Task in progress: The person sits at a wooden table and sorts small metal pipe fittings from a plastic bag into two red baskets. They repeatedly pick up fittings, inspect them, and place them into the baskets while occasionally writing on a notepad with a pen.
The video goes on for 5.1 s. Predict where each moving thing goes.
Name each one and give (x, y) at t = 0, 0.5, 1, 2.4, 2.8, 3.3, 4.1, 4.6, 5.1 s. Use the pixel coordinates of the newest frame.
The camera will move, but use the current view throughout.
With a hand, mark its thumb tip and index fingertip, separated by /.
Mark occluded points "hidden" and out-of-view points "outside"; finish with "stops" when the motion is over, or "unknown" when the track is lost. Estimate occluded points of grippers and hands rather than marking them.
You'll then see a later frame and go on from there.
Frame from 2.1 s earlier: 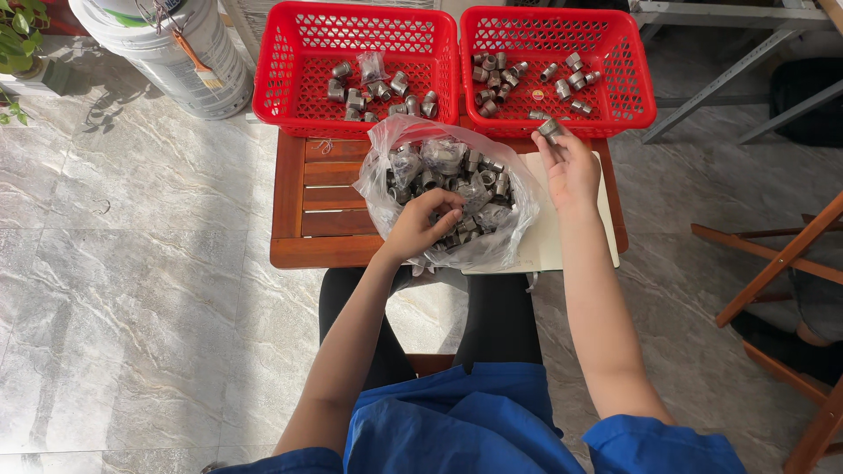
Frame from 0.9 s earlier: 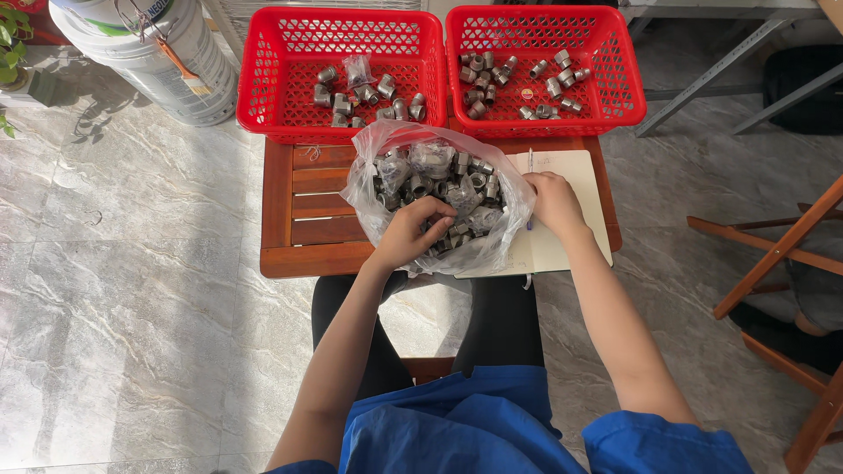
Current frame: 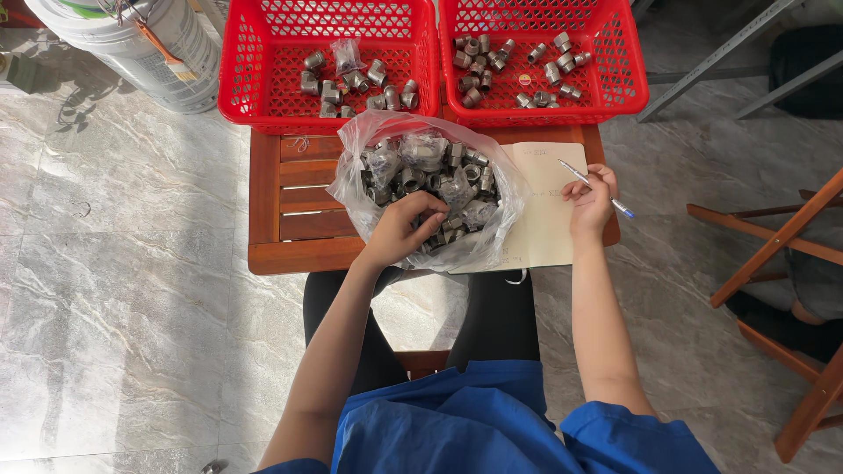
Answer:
blue and white pen: (595, 188) (603, 169) (592, 169) (566, 173) hidden hidden hidden hidden hidden
silver threaded pipe fitting: hidden hidden hidden hidden hidden (478, 170) (493, 156) (436, 201) (441, 201)
left hand: (441, 214)/(448, 213) (441, 213)/(446, 212) (441, 214)/(447, 212) (442, 214)/(447, 212) (444, 218)/(448, 215) (442, 217)/(447, 215) (439, 216)/(443, 216) (434, 215)/(429, 189) (431, 212)/(432, 191)
right hand: (591, 177)/(592, 167) (580, 142)/(589, 152) (572, 151)/(575, 157) (557, 162)/(554, 142) (551, 169)/(543, 142) (480, 184)/(478, 179) (503, 161)/(502, 157) (444, 210)/(446, 205) (437, 217)/(457, 188)

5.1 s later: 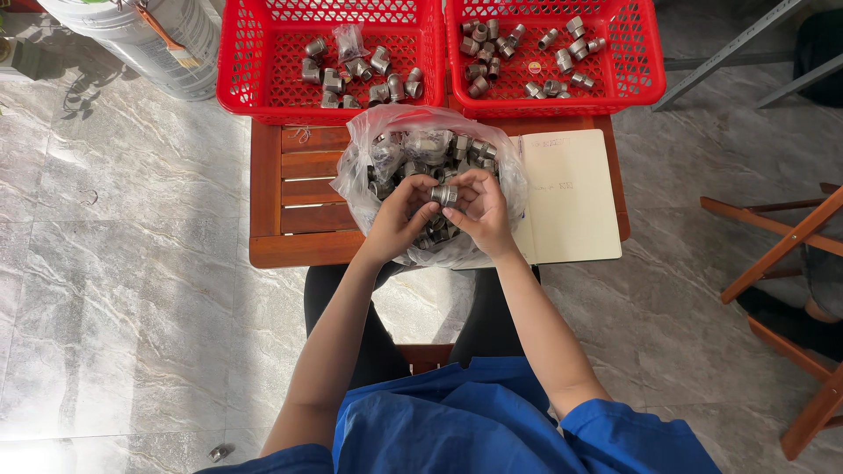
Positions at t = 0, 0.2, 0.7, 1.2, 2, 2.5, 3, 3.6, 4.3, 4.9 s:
left hand: (434, 204)/(436, 183) (435, 206)/(435, 187) (438, 207)/(433, 211) (437, 207)/(434, 187) (439, 211)/(440, 184) (441, 213)/(438, 180) (438, 211)/(438, 182) (440, 213)/(439, 203) (434, 209)/(436, 186) (439, 215)/(439, 186)
right hand: (440, 210)/(461, 180) (441, 211)/(449, 182) (452, 209)/(453, 197) (447, 208)/(450, 179) (437, 212)/(442, 179) (446, 210)/(458, 167) (450, 209)/(455, 184) (452, 211)/(461, 197) (446, 208)/(449, 186) (449, 208)/(454, 187)

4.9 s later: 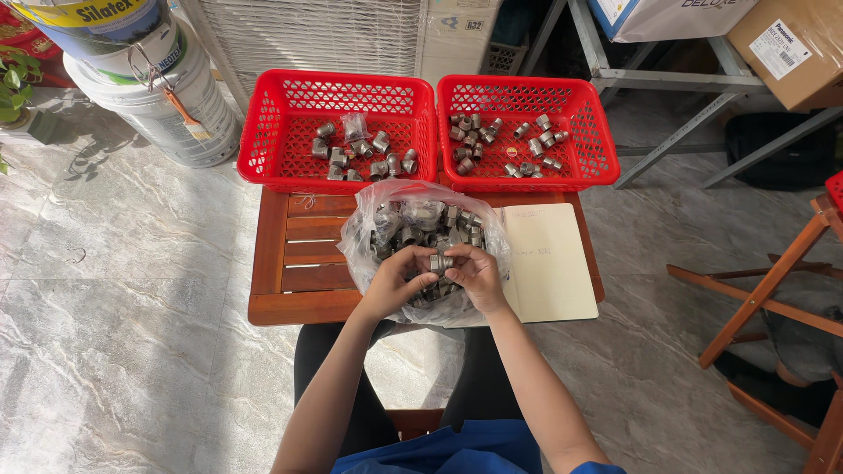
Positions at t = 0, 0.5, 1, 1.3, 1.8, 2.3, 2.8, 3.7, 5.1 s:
blue and white pen: hidden hidden hidden hidden hidden (589, 261) (590, 241) (580, 232) (582, 231)
silver threaded pipe fitting: (441, 262) (523, 186) (499, 150) stops
right hand: (444, 271)/(447, 252) (534, 186)/(522, 178) (549, 139)/(530, 139) (510, 229)/(506, 219) (505, 244)/(504, 238) (585, 239)/(582, 244) (571, 221)/(572, 222) (553, 214)/(557, 220) (559, 215)/(561, 219)

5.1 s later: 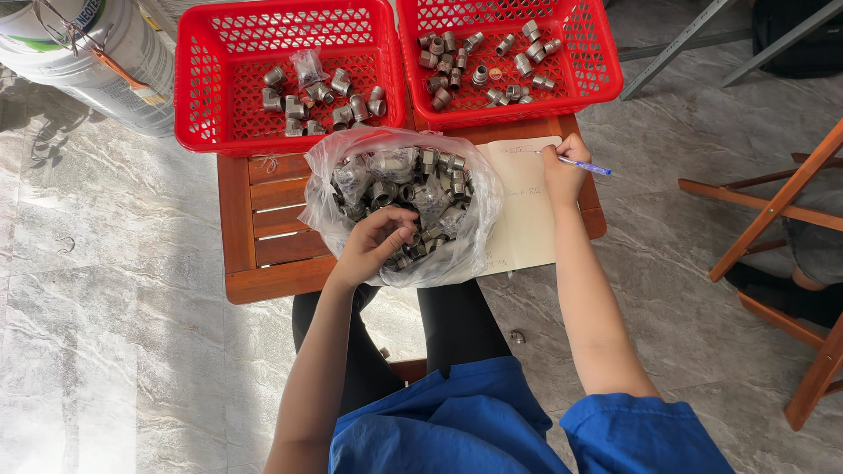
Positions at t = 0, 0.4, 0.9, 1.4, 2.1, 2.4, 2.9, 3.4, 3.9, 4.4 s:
blue and white pen: (580, 163) (553, 174) (501, 219) (501, 219) hidden hidden hidden hidden hidden hidden
silver hex pipe fitting: hidden hidden hidden (414, 247) (420, 233) (415, 234) (415, 248) (411, 255) (422, 273) (429, 273)
left hand: (407, 231)/(415, 218) (402, 228)/(410, 216) (405, 228)/(413, 214) (387, 209)/(395, 199) (400, 250)/(399, 222) (404, 250)/(399, 221) (412, 264)/(384, 221) (406, 268)/(390, 244) (413, 273)/(413, 263) (408, 286)/(410, 274)
right hand: (553, 147)/(556, 152) (533, 141)/(542, 152) (519, 154)/(515, 135) (415, 255)/(414, 235) (423, 247)/(421, 213) (417, 247)/(425, 206) (419, 255)/(428, 222) (412, 259)/(419, 230) (423, 284)/(427, 253) (438, 275)/(438, 243)

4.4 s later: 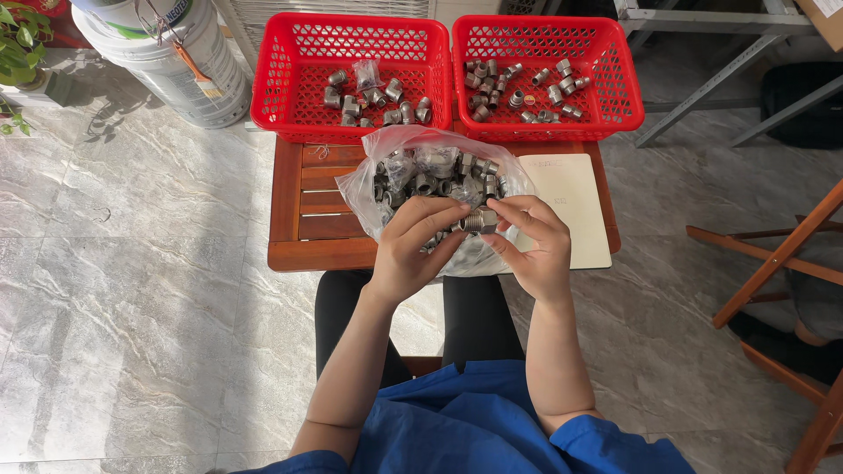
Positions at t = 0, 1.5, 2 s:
silver hex pipe fitting: (479, 221) (477, 215) (481, 171)
left hand: (461, 229)/(469, 211) (467, 221)/(469, 200) (467, 178)/(471, 152)
right hand: (483, 230)/(489, 199) (480, 232)/(489, 200) (484, 188)/(488, 159)

